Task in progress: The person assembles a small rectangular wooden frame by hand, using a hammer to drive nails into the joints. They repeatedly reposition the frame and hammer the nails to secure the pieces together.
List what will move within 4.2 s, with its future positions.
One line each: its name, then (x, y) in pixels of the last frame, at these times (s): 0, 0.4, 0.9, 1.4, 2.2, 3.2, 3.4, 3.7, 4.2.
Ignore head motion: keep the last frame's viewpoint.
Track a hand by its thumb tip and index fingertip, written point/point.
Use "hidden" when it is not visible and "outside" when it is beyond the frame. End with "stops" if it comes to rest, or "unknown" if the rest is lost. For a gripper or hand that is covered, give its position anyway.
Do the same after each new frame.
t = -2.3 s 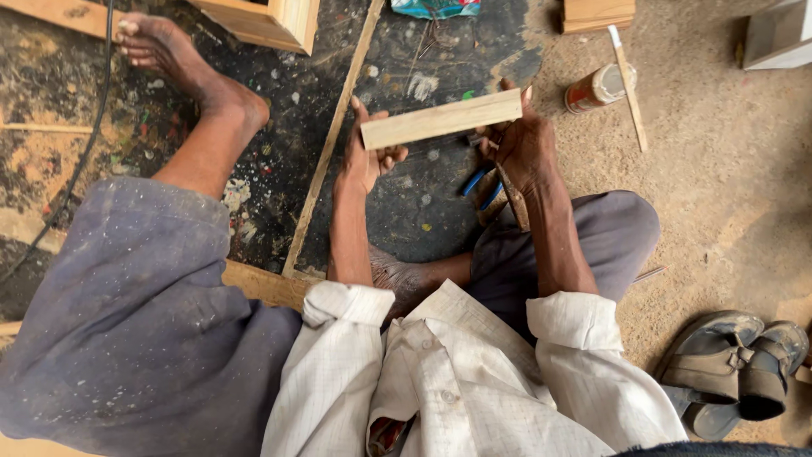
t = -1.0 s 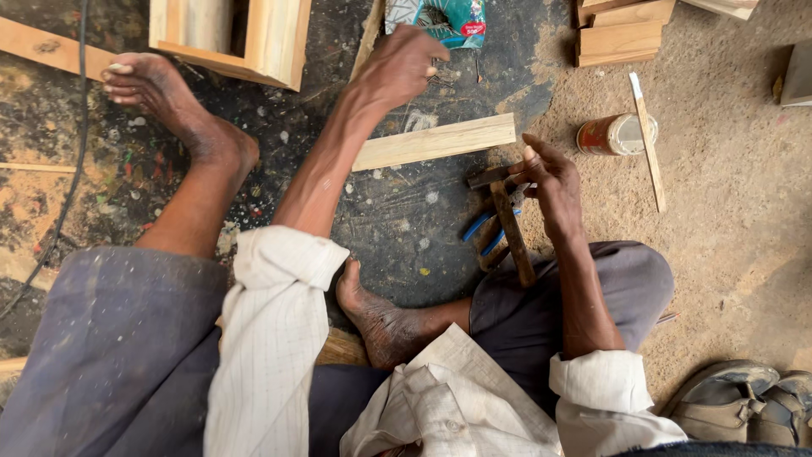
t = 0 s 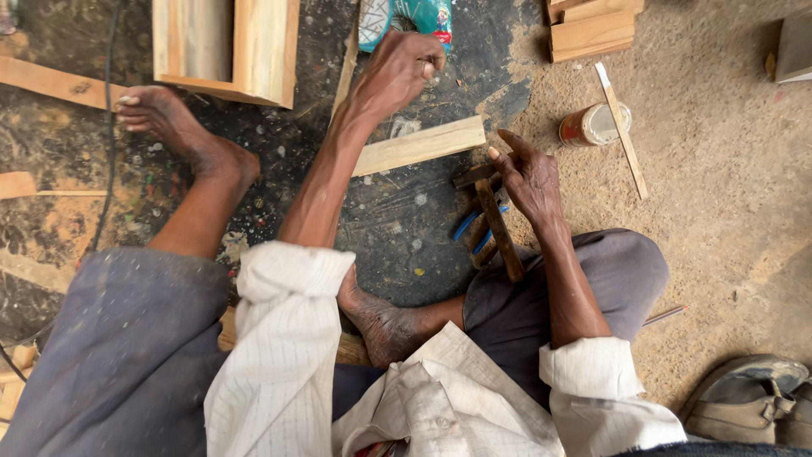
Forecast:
hammer with wooden handle: (492, 216) (492, 216) (494, 203) (555, 161) (553, 149) (519, 148) (532, 147) stops
small metal nail: hidden (430, 123) (462, 112) (478, 111) hidden hidden hidden hidden hidden
left hand: (422, 59)/(433, 67) (423, 124)/(427, 116) (460, 107)/(463, 104) (483, 108)/(484, 103) (475, 103)/(472, 91) (479, 108)/(472, 96) (479, 105)/(474, 99) (478, 105)/(470, 91) (486, 114)/(469, 82)
right hand: (489, 153)/(504, 131) (488, 171)/(501, 142) (483, 227)/(509, 184) (526, 195)/(581, 160) (525, 181)/(581, 147) (525, 179)/(546, 140) (530, 180)/(553, 145) (531, 174)/(552, 144) (538, 171)/(552, 144)

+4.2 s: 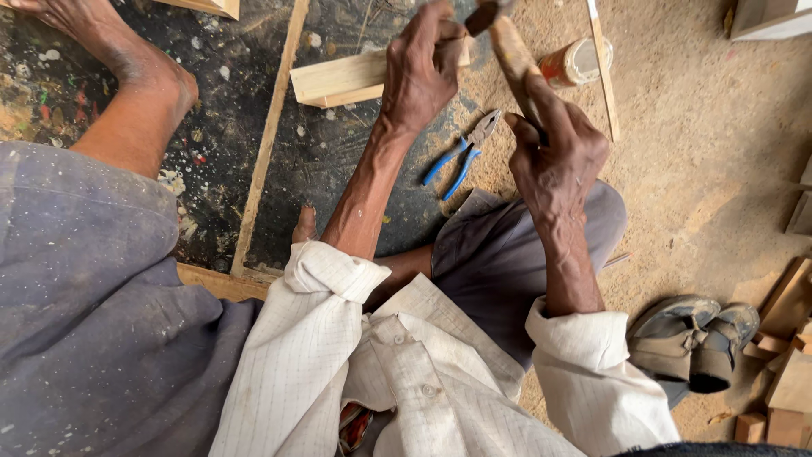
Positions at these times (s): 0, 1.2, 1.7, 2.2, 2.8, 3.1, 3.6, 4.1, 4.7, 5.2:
left hand: (466, 44)/outside (466, 60)/outside (460, 57)/(450, 3) (464, 58)/(453, 6) (455, 55)/(465, 23) (452, 56)/(467, 20) (457, 54)/(466, 27) (451, 54)/outside (457, 60)/outside (457, 61)/outside
right hand: (521, 105)/(539, 73) (516, 111)/(535, 76) (517, 118)/(521, 83) (518, 113)/(527, 74) (528, 110)/(541, 70) (519, 103)/(532, 67) (524, 115)/(524, 76) (517, 113)/(528, 72) (517, 108)/(524, 75) (518, 111)/(520, 70)

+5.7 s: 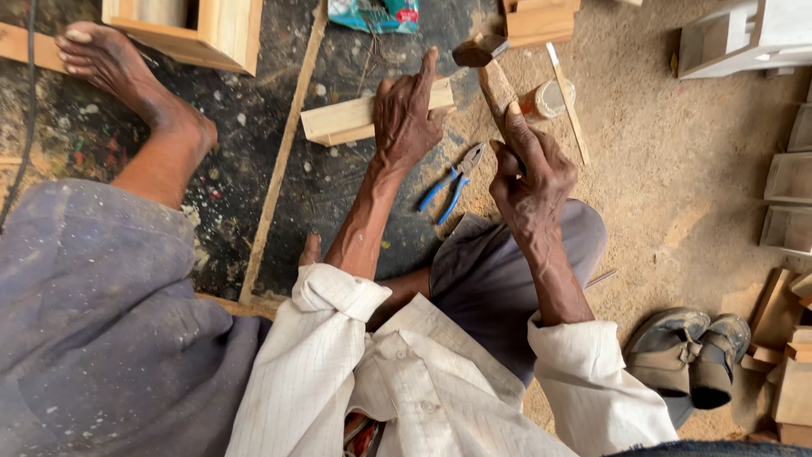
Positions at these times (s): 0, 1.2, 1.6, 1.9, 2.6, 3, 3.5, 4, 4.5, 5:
small rectangular wooden frame: (377, 113) (376, 114) (376, 112) (375, 112) (375, 111) (374, 115) (380, 110) (363, 94) (378, 130) (378, 135)
hammer with wooden handle: (500, 98) (480, 112) (495, 102) (497, 100) (484, 107) (480, 118) (473, 155) (460, 157) stops
left hand: (444, 108)/(426, 46) (438, 107)/(426, 45) (436, 110)/(426, 46) (434, 107)/(427, 46) (432, 109)/(426, 41) (437, 108)/(430, 43) (388, 119)/(377, 126) (324, 96)/(319, 82) (386, 124)/(390, 112) (390, 127)/(394, 119)
right hand: (506, 137)/(506, 108) (496, 153)/(491, 118) (495, 144)/(501, 111) (496, 141)/(500, 109) (492, 150)/(490, 112) (492, 164)/(494, 126) (469, 176)/(499, 143) (443, 177)/(471, 144) stops

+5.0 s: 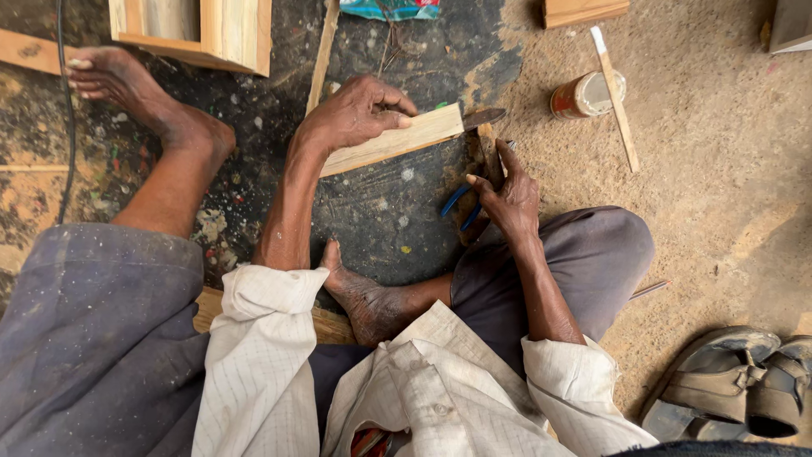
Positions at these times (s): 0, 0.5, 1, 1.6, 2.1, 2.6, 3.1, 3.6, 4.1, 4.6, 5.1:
hammer with wooden handle: (490, 152) (491, 154) (492, 154) (491, 142) (511, 123) (532, 136) (495, 124) (506, 126) (506, 130) (530, 124) (508, 128)
left hand: (407, 124)/(411, 114) (358, 32)/(374, 14) (363, 26)/(374, 12) (411, 78)/(422, 82) (448, 98)/(450, 86) (454, 100)/(448, 77) (448, 99)/(442, 81) (436, 110)/(430, 87) (437, 110)/(432, 94) (446, 103)/(439, 88) (448, 100)/(440, 86)
right hand: (472, 178)/(501, 138) (474, 179)/(503, 140) (472, 178)/(503, 138) (473, 168)/(504, 130) (492, 157)/(528, 120) (518, 172)/(564, 130) (508, 163)/(521, 131) (490, 167)/(510, 130) (495, 171)/(523, 134) (521, 166)/(555, 130) (512, 164)/(519, 140)

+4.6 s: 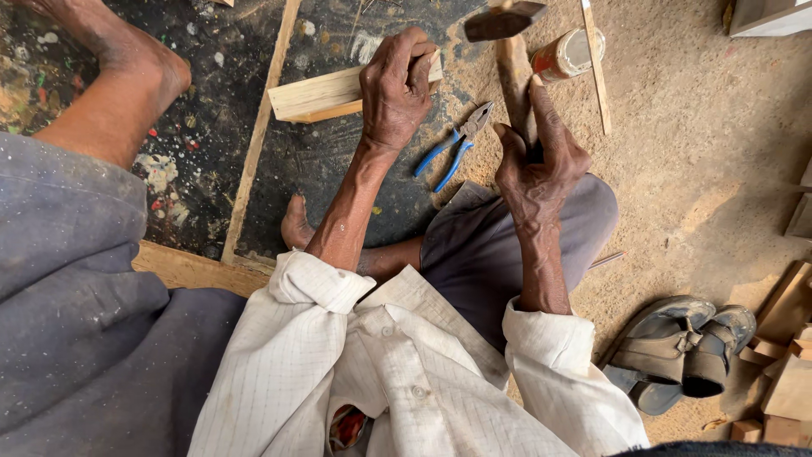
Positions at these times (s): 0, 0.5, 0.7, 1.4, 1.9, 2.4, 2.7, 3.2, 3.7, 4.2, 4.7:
hammer with wooden handle: (515, 76) (494, 77) (486, 75) (514, 86) (504, 91) (491, 73) (495, 71) (477, 79) (478, 77) (480, 76) (484, 72)
left hand: (429, 55)/(424, 35) (432, 51)/(425, 32) (431, 54)/(425, 33) (430, 81)/(435, 42) (434, 82)/(441, 50) (439, 74)/(430, 50) (438, 64)/(431, 47) (433, 69)/(432, 41) (438, 67)/(432, 47) (433, 73)/(428, 52) (431, 73)/(424, 60)
right hand: (502, 122)/(541, 82) (495, 118)/(505, 90) (489, 122)/(502, 88) (504, 130)/(530, 100) (494, 133)/(523, 104) (500, 118)/(507, 89) (507, 116)/(509, 90) (500, 119)/(495, 91) (493, 131)/(486, 93) (488, 120)/(488, 87) (494, 126)/(494, 85)

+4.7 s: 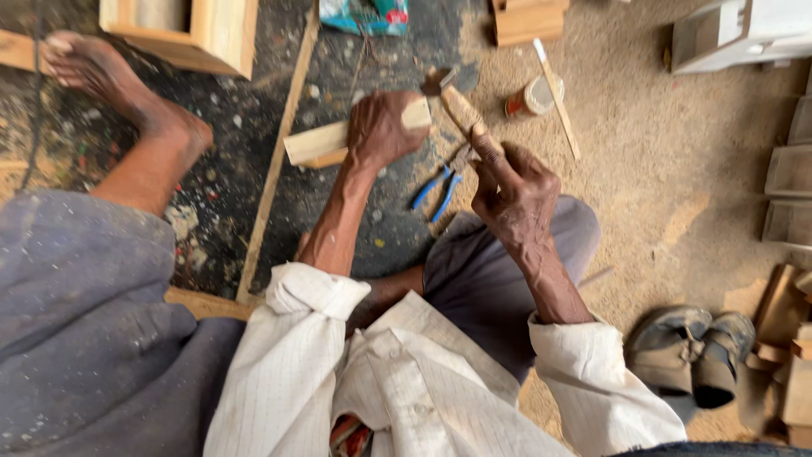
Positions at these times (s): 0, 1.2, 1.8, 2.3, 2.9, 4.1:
hammer with wooden handle: (464, 117) (458, 124) (457, 124) (452, 125) (455, 120) (451, 190)
left hand: (421, 123)/(414, 113) (424, 126)/(418, 99) (419, 126)/(416, 105) (422, 132)/(420, 85) (416, 128)/(415, 82) (328, 131)/(328, 107)
right hand: (478, 161)/(473, 127) (480, 165)/(470, 131) (478, 169)/(470, 141) (474, 168)/(468, 136) (469, 162)/(466, 133) (448, 219)/(470, 176)

